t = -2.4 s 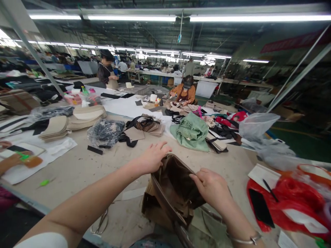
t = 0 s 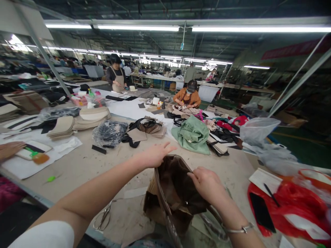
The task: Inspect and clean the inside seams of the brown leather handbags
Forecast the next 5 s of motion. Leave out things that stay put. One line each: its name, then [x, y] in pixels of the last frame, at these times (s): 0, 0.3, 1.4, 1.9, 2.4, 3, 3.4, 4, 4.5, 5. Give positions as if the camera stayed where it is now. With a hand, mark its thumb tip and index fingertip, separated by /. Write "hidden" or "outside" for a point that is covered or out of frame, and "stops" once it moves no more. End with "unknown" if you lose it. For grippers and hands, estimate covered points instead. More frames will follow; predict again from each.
brown leather handbag: [175, 191] [177, 193] [179, 194] [179, 191] [177, 190] [178, 192] [180, 192] [180, 191] [180, 186] [180, 190]
left hand: [161, 160]/[176, 149] [182, 166]/[184, 163] [183, 160]/[181, 160] [180, 176]/[184, 145] unknown
right hand: [190, 172]/[195, 179] [192, 172]/[198, 180] [185, 165]/[195, 174] [189, 163]/[196, 172] [189, 169]/[195, 179] [187, 172]/[197, 181] [187, 165]/[191, 171] [188, 162]/[191, 170] [190, 162]/[194, 170] [190, 165]/[194, 172]

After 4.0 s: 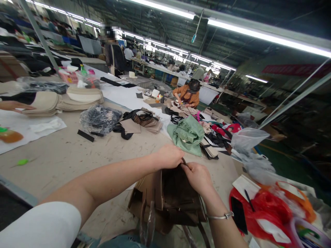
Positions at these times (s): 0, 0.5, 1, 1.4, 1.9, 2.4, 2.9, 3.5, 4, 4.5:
left hand: [181, 160]/[178, 159] [162, 162]/[172, 148] [172, 167]/[177, 155] [180, 166]/[183, 164] [179, 165]/[180, 166] [180, 166]/[180, 167] [179, 165]/[179, 165] [177, 162]/[180, 160] [179, 160]/[177, 161] [180, 161]/[177, 162]
right hand: [183, 165]/[185, 173] [185, 166]/[188, 174] [185, 169]/[188, 176] [186, 171]/[187, 177] [185, 171]/[189, 178] [183, 168]/[184, 172] [181, 168]/[182, 170] [185, 163]/[187, 169] stops

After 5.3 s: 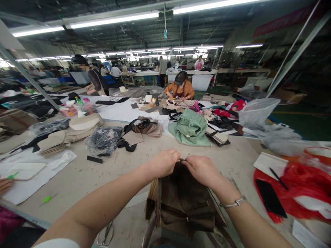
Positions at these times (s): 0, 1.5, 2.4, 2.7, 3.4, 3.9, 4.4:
brown leather handbag: [184, 199] [180, 198] [176, 198] [177, 197] [177, 200] [176, 198] [172, 201]
left hand: [176, 160]/[176, 161] [174, 159]/[171, 163] [168, 158]/[169, 158] [168, 158]/[169, 160] [169, 157]/[166, 160] [168, 155]/[165, 158] [175, 164]/[175, 161]
right hand: [184, 162]/[189, 167] [180, 158]/[183, 163] [179, 158]/[181, 163] [179, 158]/[181, 162] [175, 158]/[179, 162] [177, 158]/[182, 161] [177, 156]/[181, 160]

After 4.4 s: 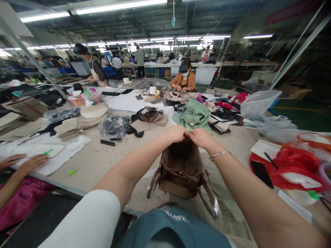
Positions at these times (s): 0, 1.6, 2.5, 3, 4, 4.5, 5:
brown leather handbag: [182, 165] [182, 152] [185, 157] [184, 151] [185, 150] stops
left hand: [184, 138]/[184, 137] [171, 161]/[163, 141] [171, 148]/[170, 140] [170, 146]/[170, 140] [170, 143]/[171, 141] stops
right hand: [186, 131]/[188, 137] [199, 167]/[197, 169] [189, 140]/[182, 136] [176, 136]/[178, 138] [177, 135]/[180, 135] [178, 130]/[181, 133] [179, 130]/[182, 133]

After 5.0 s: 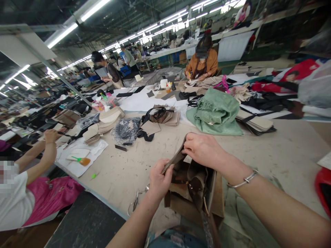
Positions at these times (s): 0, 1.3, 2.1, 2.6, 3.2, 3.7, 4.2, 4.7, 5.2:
brown leather handbag: [193, 178] [194, 178] [196, 174] [193, 173] [193, 169] [192, 169] [189, 166] stops
left hand: [171, 166]/[172, 164] [173, 166]/[175, 166] [174, 155]/[168, 163] [176, 157]/[170, 165] [175, 157]/[168, 163] [175, 158]/[168, 162] [173, 156]/[173, 155] [174, 156]/[176, 152] [175, 157]/[175, 159]
right hand: [184, 149]/[189, 151] [183, 147]/[189, 147] [186, 151]/[192, 150] [186, 138]/[189, 140] [186, 138]/[190, 140] [185, 137]/[189, 138] [185, 135]/[188, 137] [185, 134]/[189, 136] [186, 137]/[187, 133]

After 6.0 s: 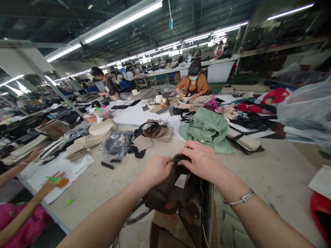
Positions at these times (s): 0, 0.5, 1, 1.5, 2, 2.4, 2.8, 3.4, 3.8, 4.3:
brown leather handbag: [184, 197] [184, 196] [185, 196] [185, 196] [187, 198] [190, 201] [190, 201] [187, 200] [186, 200] [190, 211]
left hand: [171, 163]/[168, 169] [174, 163]/[169, 170] [175, 165]/[170, 171] [181, 166]/[178, 158] [177, 162]/[174, 167] [182, 170]/[177, 175] [184, 171]/[183, 171] [185, 162]/[182, 167] [185, 157]/[180, 161] [166, 163]/[164, 170]
right hand: [182, 162]/[184, 158] [183, 156]/[186, 156] [183, 155]/[183, 155] [183, 155]/[186, 156] [185, 163]/[183, 149] [189, 162]/[189, 163] [189, 161]/[192, 162] [213, 165]/[202, 144] outside/[230, 211] [237, 239]/[238, 200]

